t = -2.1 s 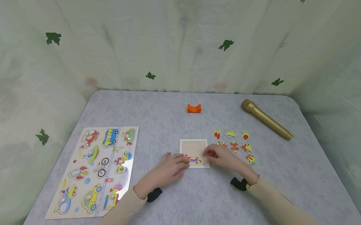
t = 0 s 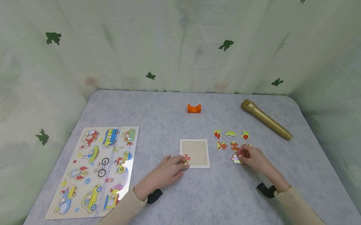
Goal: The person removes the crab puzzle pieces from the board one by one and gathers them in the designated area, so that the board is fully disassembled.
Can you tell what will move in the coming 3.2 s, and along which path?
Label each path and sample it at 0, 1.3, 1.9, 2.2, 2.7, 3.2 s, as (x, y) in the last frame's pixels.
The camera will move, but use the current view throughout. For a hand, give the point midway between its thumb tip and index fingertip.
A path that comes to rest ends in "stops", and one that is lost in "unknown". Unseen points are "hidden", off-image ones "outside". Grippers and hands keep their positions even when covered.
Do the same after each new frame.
crab puzzle corner piece with red legs: (186, 159) (186, 159) (187, 159) (189, 159) (221, 157) (224, 158)
right hand: (232, 156) (194, 157) (182, 159) (185, 155) (215, 153) (218, 154)

